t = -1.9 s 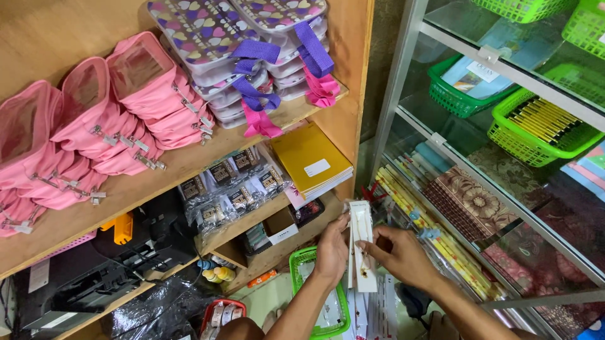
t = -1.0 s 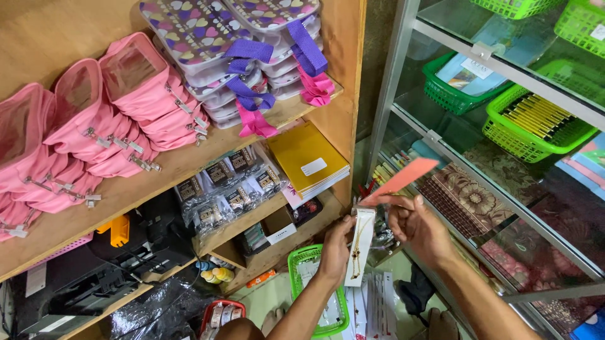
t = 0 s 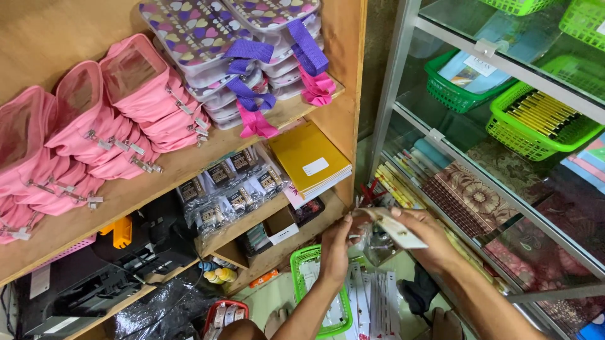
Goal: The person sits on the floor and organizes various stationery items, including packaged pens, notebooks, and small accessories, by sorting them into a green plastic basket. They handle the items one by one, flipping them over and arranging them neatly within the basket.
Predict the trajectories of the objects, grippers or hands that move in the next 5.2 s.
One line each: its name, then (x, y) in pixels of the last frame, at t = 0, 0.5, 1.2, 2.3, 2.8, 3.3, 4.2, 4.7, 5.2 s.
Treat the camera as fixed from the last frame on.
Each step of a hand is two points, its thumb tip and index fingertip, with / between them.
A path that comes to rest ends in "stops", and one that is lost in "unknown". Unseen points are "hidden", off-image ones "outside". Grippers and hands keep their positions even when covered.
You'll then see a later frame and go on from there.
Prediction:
bundle of packaged bracelets on white, yellow and pink cards: (381, 231) (367, 237) (389, 220) (375, 223) (365, 213) (372, 221) stops
left hand: (346, 219)/(361, 218) (354, 223)/(371, 233) (389, 252)/(378, 232) (357, 229)/(371, 225) (350, 215)/(357, 208) (363, 224)/(378, 229) (366, 223)/(381, 231) (364, 221)/(376, 227) (372, 227)/(375, 219)
right hand: (396, 217)/(387, 228) (371, 253)/(359, 213) (398, 204)/(386, 189) (385, 212)/(384, 188) (385, 225)/(389, 230) (406, 202)/(401, 199) (403, 200)/(405, 182) (414, 184)/(393, 190) (390, 208)/(394, 209)

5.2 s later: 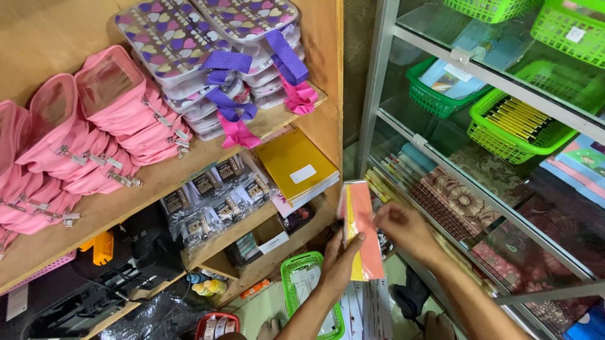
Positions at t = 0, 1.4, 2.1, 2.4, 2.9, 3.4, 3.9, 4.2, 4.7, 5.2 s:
bundle of packaged bracelets on white, yellow and pink cards: (361, 230) (367, 238) (369, 245) (364, 241) (355, 238) (360, 237) (360, 241) (359, 238) (361, 241) (363, 242)
left hand: (360, 235)/(363, 227) (371, 241)/(373, 232) (349, 229)/(367, 223) (357, 235)/(359, 221) (337, 225)/(336, 214) (350, 232)/(354, 222) (340, 227)/(342, 219) (349, 229)/(358, 215) (357, 232)/(359, 224) (357, 237)/(362, 222)
right hand: (377, 216)/(381, 216) (374, 218)/(381, 200) (372, 222)/(370, 197) (369, 223)/(371, 210) (371, 226)/(374, 237) (376, 217)/(372, 208) (372, 226)/(373, 231) (390, 199)/(371, 197) (369, 222)/(378, 233) (381, 208)/(372, 193)

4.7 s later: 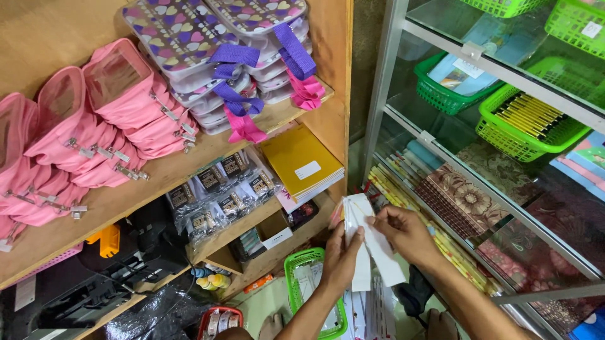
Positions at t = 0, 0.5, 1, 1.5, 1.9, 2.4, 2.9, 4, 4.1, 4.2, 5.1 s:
bundle of packaged bracelets on white, yellow and pink cards: (365, 240) (367, 241) (369, 246) (367, 239) (363, 246) (368, 244) (365, 236) (372, 270) (371, 266) (369, 266) (344, 247)
left hand: (361, 230)/(363, 222) (361, 235)/(366, 220) (362, 231)/(367, 222) (364, 232)/(373, 227) (353, 231)/(359, 223) (359, 230)/(357, 220) (368, 239)/(372, 229) (347, 237)/(362, 236) (347, 235)/(359, 234) (344, 234)/(355, 231) (335, 243)/(341, 243)
right hand: (373, 221)/(382, 232) (386, 207)/(377, 192) (378, 217)/(380, 228) (379, 220)/(374, 202) (367, 229)/(377, 226) (375, 223)/(379, 232) (384, 213)/(378, 214) (369, 244)/(380, 252) (368, 244)/(376, 253) (368, 245)/(375, 252) (376, 216)/(356, 210)

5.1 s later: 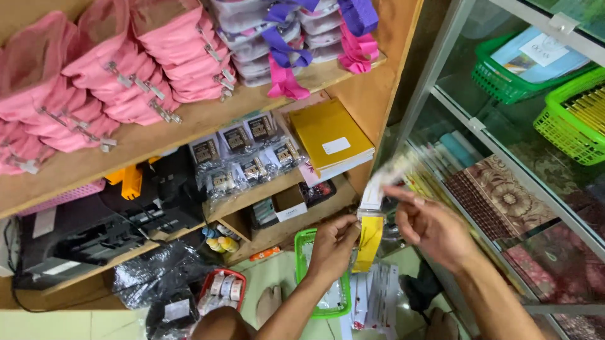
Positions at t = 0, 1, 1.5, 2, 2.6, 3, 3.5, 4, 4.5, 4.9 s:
bundle of packaged bracelets on white, yellow and pink cards: (369, 231) (396, 228) (406, 233) (386, 229) (403, 242) (392, 230) (383, 236) (385, 243) (414, 228) (436, 235)
left hand: (359, 225)/(366, 227) (375, 211)/(382, 207) (386, 228)/(392, 223) (368, 221)/(373, 217) (374, 234)/(384, 221) (377, 232)/(384, 231) (364, 231)/(372, 230) (380, 227)/(363, 205) (403, 277)/(387, 248) (424, 283)/(405, 259)
right hand: (413, 203)/(389, 194) (399, 231)/(400, 226) (453, 214)/(442, 189) (403, 231)/(402, 227) (422, 222)/(406, 228) (428, 214)/(418, 182) (380, 247)/(377, 215) (377, 240)/(371, 230) (415, 213)/(406, 199) (443, 201)/(440, 198)

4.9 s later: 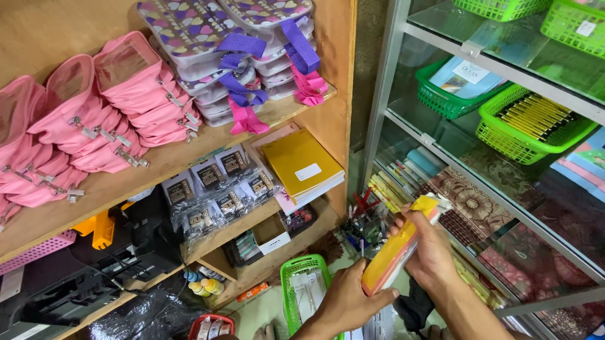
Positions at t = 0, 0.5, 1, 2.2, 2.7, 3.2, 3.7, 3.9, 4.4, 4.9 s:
bundle of packaged bracelets on white, yellow and pink cards: (402, 246) (407, 243) (401, 245) (369, 255) (329, 250) (358, 249) (366, 280) (351, 272) (328, 285) (308, 265)
left hand: (396, 294)/(378, 273) (402, 296)/(381, 276) (399, 293)/(383, 263) (353, 263)/(384, 272) (318, 266)/(346, 271) (333, 251)/(325, 229) (361, 268)/(357, 262) (339, 259)/(338, 262) (328, 262)/(327, 257) (295, 243)/(296, 245)
right hand: (404, 213)/(401, 210) (416, 208)/(413, 205) (396, 219)/(392, 216) (399, 213)/(399, 204) (343, 208)/(343, 207) (365, 222)/(367, 219) (372, 263)/(369, 257) (357, 263)/(353, 262) (337, 269)/(334, 265) (311, 292)/(312, 272)

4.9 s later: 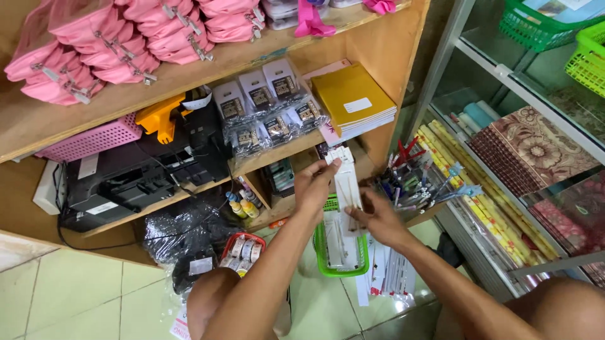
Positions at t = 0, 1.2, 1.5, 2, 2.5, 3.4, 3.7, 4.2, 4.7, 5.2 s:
bundle of packaged bracelets on white, yellow and pink cards: (346, 189) (344, 233) (334, 232) stops
pile of long white accessory packets in clear plastic: (388, 268) (388, 268) (388, 268) (388, 268) (388, 268) (387, 244) (388, 247) stops
left hand: (338, 163)/(338, 167) (321, 233)/(313, 230) (319, 238)/(317, 237) (319, 237)/(318, 236) (321, 224)/(311, 219) (398, 259)/(377, 246) (387, 255)/(373, 247) stops
right hand: (347, 209)/(350, 193) (339, 238)/(345, 236) (329, 248)/(338, 239) (332, 252)/(335, 243) (376, 236)/(377, 230) (399, 264)/(412, 258) (398, 263)/(404, 261) (401, 259)/(405, 256) (393, 265)/(409, 260) (399, 264)/(410, 262)

